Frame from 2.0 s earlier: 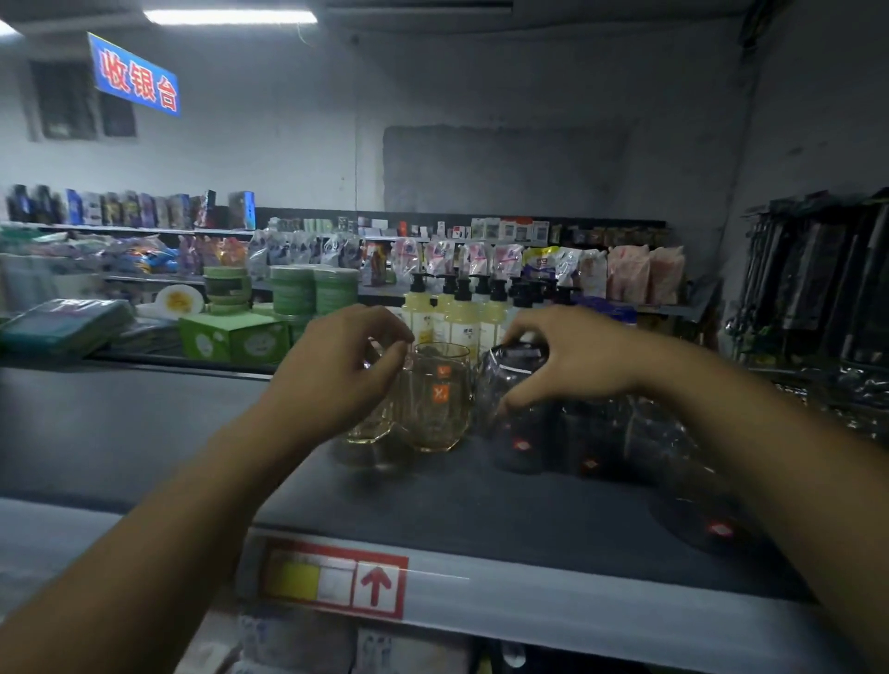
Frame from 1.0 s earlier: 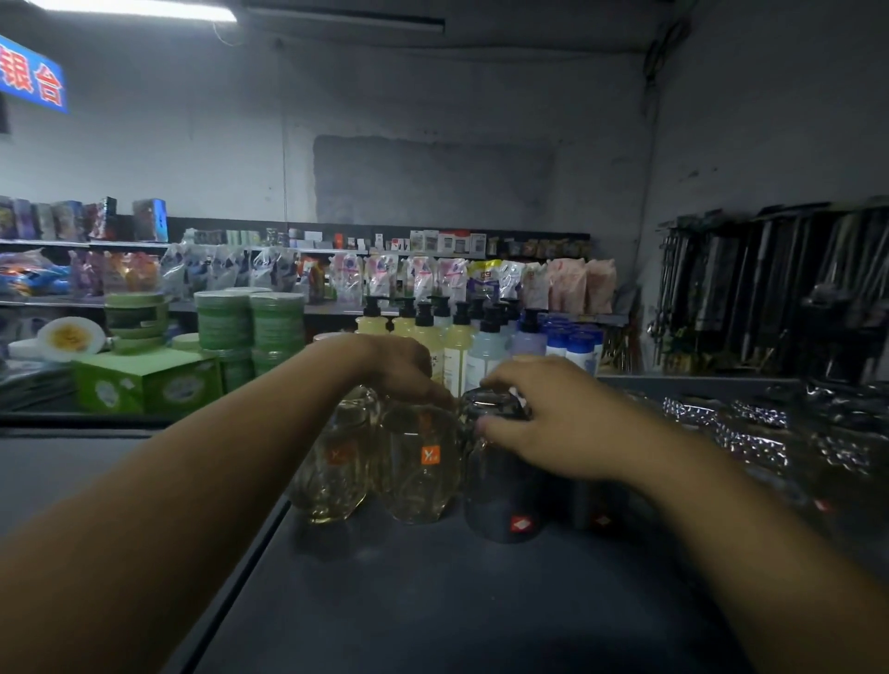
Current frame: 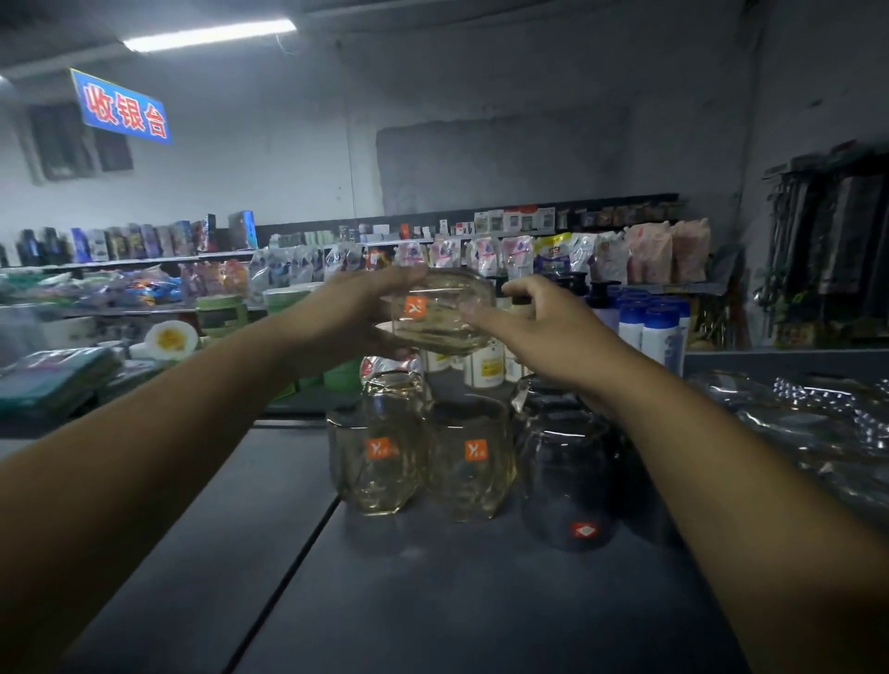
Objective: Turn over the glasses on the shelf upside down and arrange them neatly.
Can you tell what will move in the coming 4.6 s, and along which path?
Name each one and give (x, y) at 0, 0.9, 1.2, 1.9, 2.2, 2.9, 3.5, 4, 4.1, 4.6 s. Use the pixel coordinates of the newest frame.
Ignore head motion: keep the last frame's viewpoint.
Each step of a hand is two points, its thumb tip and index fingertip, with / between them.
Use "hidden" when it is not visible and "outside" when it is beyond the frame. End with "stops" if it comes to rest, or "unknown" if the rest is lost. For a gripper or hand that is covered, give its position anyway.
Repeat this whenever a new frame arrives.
amber faceted glass: (378, 457) (378, 457) (378, 457) (378, 457) (378, 457) (378, 457) (378, 454) (376, 462) (373, 454) (336, 389)
amber faceted glass: (469, 457) (469, 457) (469, 457) (469, 457) (469, 457) (452, 386) (468, 396) (463, 472) (460, 472) (462, 486)
amber faceted glass: (440, 311) (473, 374) (471, 398) (461, 396) (449, 397) stops
left hand: (424, 276)/(437, 302) (396, 370)/(411, 389) (395, 371)/(408, 391) (386, 357)/(400, 379) (443, 394)/(457, 368) (443, 356)/(429, 338) (400, 451)/(385, 381) (387, 467)/(372, 445) (379, 454)/(364, 447) (286, 371)/(340, 392)
right hand: (458, 299)/(496, 283) (452, 400)/(454, 353) (447, 420)/(447, 377) (438, 369)/(453, 345) (478, 365)/(472, 362) (483, 322)/(487, 331) (448, 409)/(468, 324) (436, 480)/(458, 398) (433, 481)/(459, 401) (314, 391)/(363, 329)

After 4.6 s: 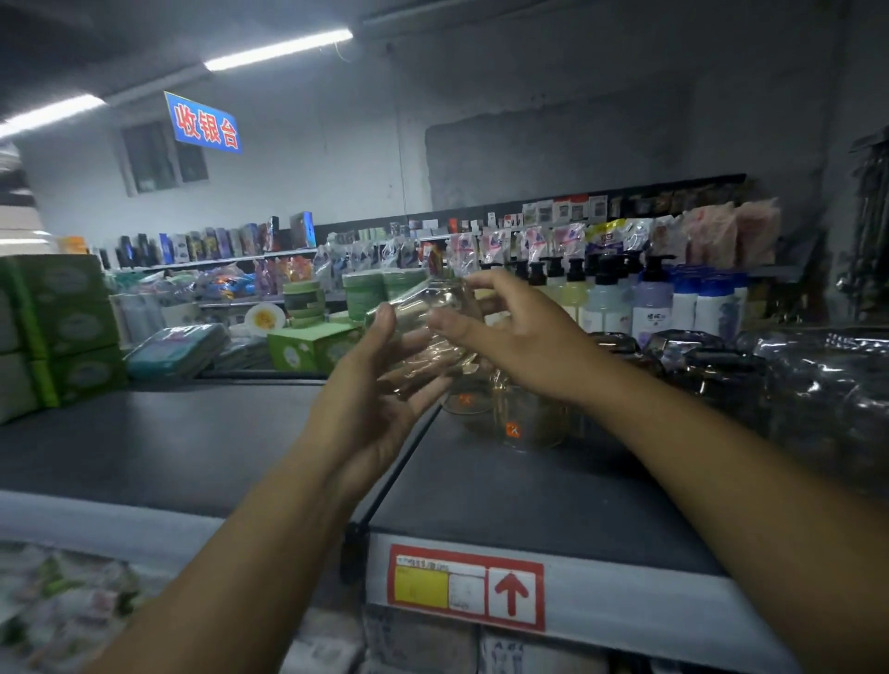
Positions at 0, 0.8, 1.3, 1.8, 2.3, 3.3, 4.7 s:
amber faceted glass: (433, 328) (458, 408) (457, 403) stops
left hand: (400, 311)/(439, 327) (450, 422)/(432, 355) (452, 419)/(440, 346) (445, 332)/(450, 325) (452, 343)/(475, 336) (451, 383)/(465, 346) (611, 340)/(619, 332)
right hand: (429, 316)/(452, 283) (425, 399)/(426, 354) (517, 390)/(531, 367) (529, 322)/(521, 326) (516, 333)/(516, 345) (520, 339)/(521, 348) (704, 344)/(688, 349)

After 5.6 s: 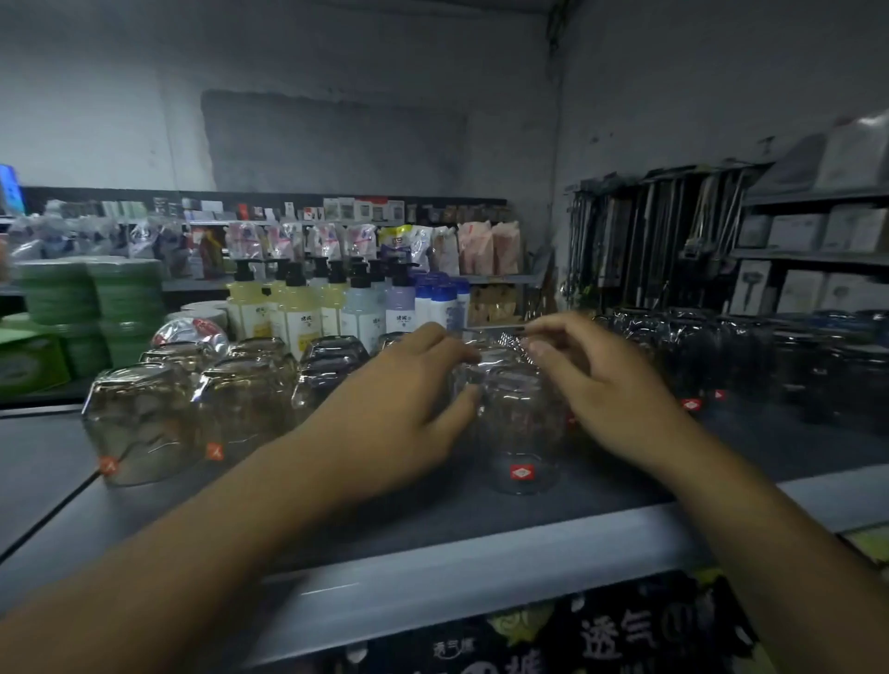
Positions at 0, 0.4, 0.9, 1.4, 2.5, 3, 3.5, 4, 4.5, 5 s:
clear faceted glass: (517, 428) (524, 427) (511, 429) (518, 430) (480, 425) stops
left hand: (481, 384)/(479, 353) (540, 460)/(498, 387) (532, 476)/(513, 437) (534, 415)/(503, 397) (606, 382)/(570, 344) (623, 407)/(589, 355) (720, 290)/(668, 287) (680, 312)/(665, 321) (678, 310)/(669, 319) (726, 348)/(702, 316)
right hand: (525, 347)/(519, 333) (537, 458)/(536, 417) (533, 479)/(525, 433) (567, 396)/(556, 390) (647, 383)/(630, 345) (649, 384)/(631, 346) (763, 295)/(729, 286) (721, 309)/(695, 315) (719, 306)/(718, 325) (744, 334)/(724, 321)

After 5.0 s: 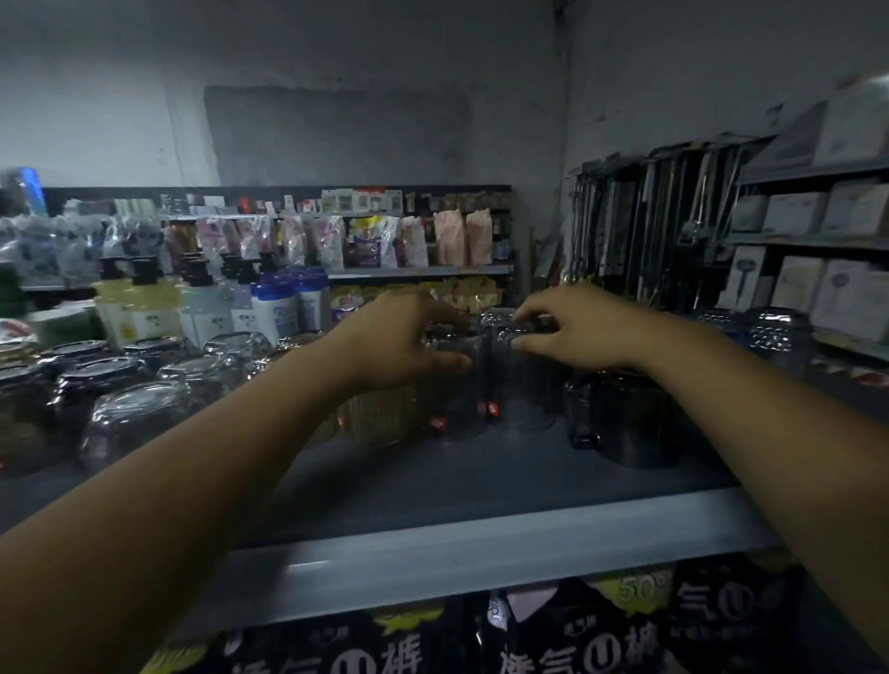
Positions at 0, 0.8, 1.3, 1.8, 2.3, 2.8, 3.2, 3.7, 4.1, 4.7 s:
left hand: (467, 358)/(467, 320) (696, 390)/(636, 332) (697, 429)/(611, 353) (682, 437)/(598, 359) (686, 437)/(600, 368) (681, 435)/(601, 369) (679, 354)/(627, 333) (670, 304)/(647, 302) (643, 329)/(626, 332) (656, 323)/(630, 332)
right hand: (510, 341)/(511, 324) (670, 324)/(658, 324) (664, 350)/(643, 381) (654, 394)/(627, 399) (663, 392)/(636, 396) (676, 420)/(651, 411) (703, 395)/(673, 371) (741, 303)/(712, 295) (689, 316)/(665, 317) (688, 315)/(660, 316)

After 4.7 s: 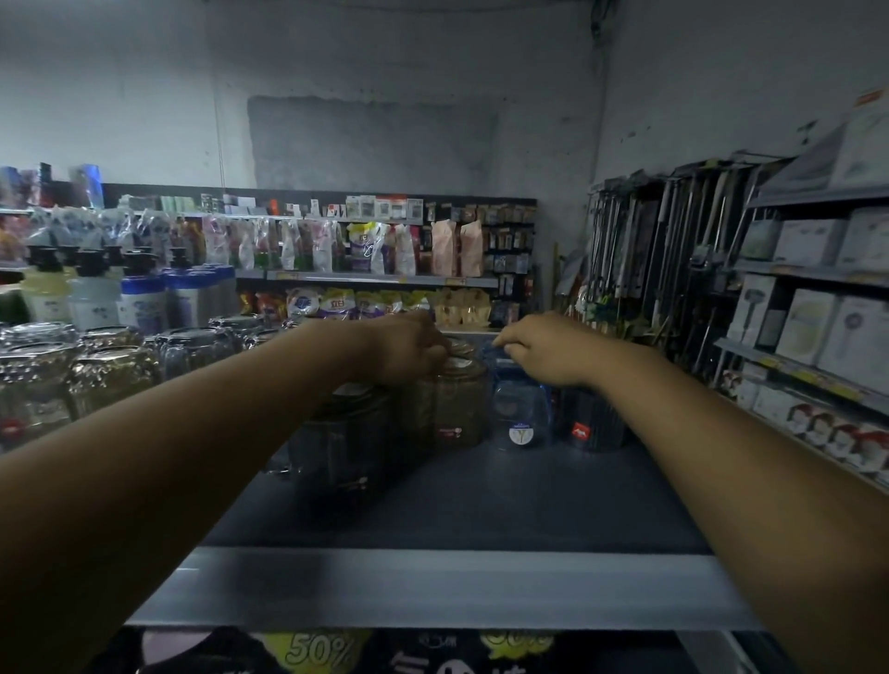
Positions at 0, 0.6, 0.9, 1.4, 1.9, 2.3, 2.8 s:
left hand: (447, 348)/(440, 356) (572, 395)/(575, 357) (629, 348)/(591, 335) (621, 349)/(597, 354) (624, 349)/(593, 356) (627, 348)/(597, 357) (638, 365)/(610, 346)
right hand: (507, 342)/(493, 341) (661, 364)/(647, 345) (677, 383)/(689, 345) (630, 399)/(650, 355) (629, 399)/(653, 351) (632, 400)/(656, 353) (647, 405)/(663, 355)

